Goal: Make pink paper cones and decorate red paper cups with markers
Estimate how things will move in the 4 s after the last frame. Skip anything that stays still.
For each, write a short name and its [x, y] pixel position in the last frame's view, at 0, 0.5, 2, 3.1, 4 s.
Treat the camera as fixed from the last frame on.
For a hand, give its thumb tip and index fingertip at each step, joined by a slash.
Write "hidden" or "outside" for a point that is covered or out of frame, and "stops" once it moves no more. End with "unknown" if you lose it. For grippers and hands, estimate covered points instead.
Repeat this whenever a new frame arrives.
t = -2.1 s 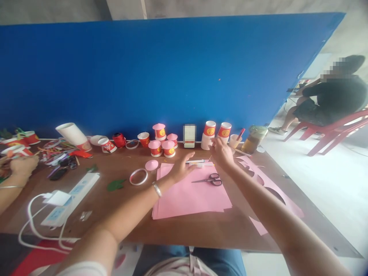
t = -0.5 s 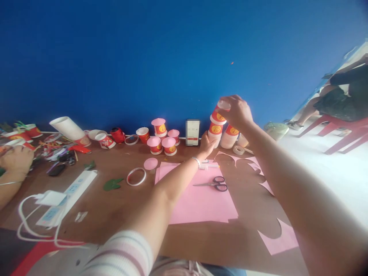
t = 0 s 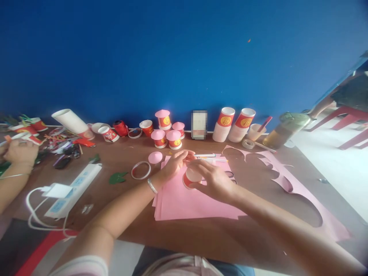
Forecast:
white marker with teal end: [206, 156] [206, 156] [203, 155] [203, 156] [216, 155]
left hand: [187, 151]/[193, 154] [189, 183]/[202, 160] [191, 166]/[203, 175] [192, 160]/[194, 159] [193, 164]/[196, 163]
right hand: [191, 180]/[184, 166] [203, 178]/[203, 174] [215, 156]/[213, 157] [208, 158]/[207, 157] [220, 148]/[223, 155]

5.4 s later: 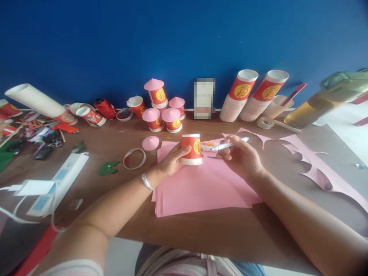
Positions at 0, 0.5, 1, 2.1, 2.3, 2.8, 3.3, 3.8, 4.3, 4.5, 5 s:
white marker with teal end: [225, 145] [221, 162] [221, 159] [214, 186] [212, 186] [216, 178] [212, 173] [216, 167] stops
left hand: [191, 145]/[199, 147] [196, 147]/[204, 144] [193, 148]/[202, 147] [193, 145]/[197, 143] [195, 147]/[196, 144] [191, 147]/[197, 137] [195, 147]/[200, 150] [198, 159]/[206, 146] [200, 160]/[209, 148] [198, 159]/[208, 146] [201, 157]/[207, 146]
right hand: [230, 135]/[228, 146] [218, 157]/[220, 167] [218, 155]/[215, 163] [207, 186]/[199, 179] [203, 185]/[197, 179] [207, 176]/[199, 171] [210, 171]/[200, 171] [214, 164]/[201, 164] [216, 163]/[203, 163] stops

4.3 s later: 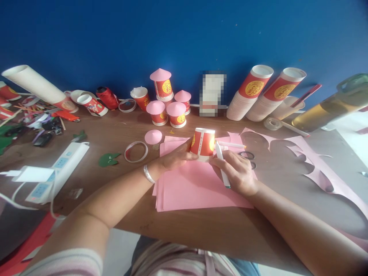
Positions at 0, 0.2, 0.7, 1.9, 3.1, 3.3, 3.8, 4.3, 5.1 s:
white marker with teal end: [223, 165] [222, 164] [221, 164] [217, 167] [228, 181] [227, 181] [227, 184] stops
left hand: [205, 157]/[215, 146] [204, 157]/[214, 144] [207, 154]/[213, 144] [207, 152]/[210, 146] [197, 147]/[201, 144] [200, 147]/[208, 143] [202, 151]/[207, 146] [203, 152]/[207, 144] [203, 153]/[204, 147]
right hand: [221, 162]/[208, 160] [220, 161]/[209, 160] [221, 161]/[209, 160] [217, 164]/[205, 163] [213, 172]/[208, 169] stops

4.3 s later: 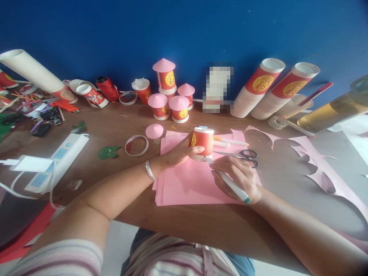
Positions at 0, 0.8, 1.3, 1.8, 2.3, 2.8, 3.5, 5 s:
left hand: [206, 148]/[209, 140] [205, 149]/[207, 143] [206, 150]/[205, 145] [207, 150]/[206, 141] [206, 150]/[205, 143] [206, 149]/[205, 144] [206, 148]/[203, 147] [207, 151]/[209, 143]

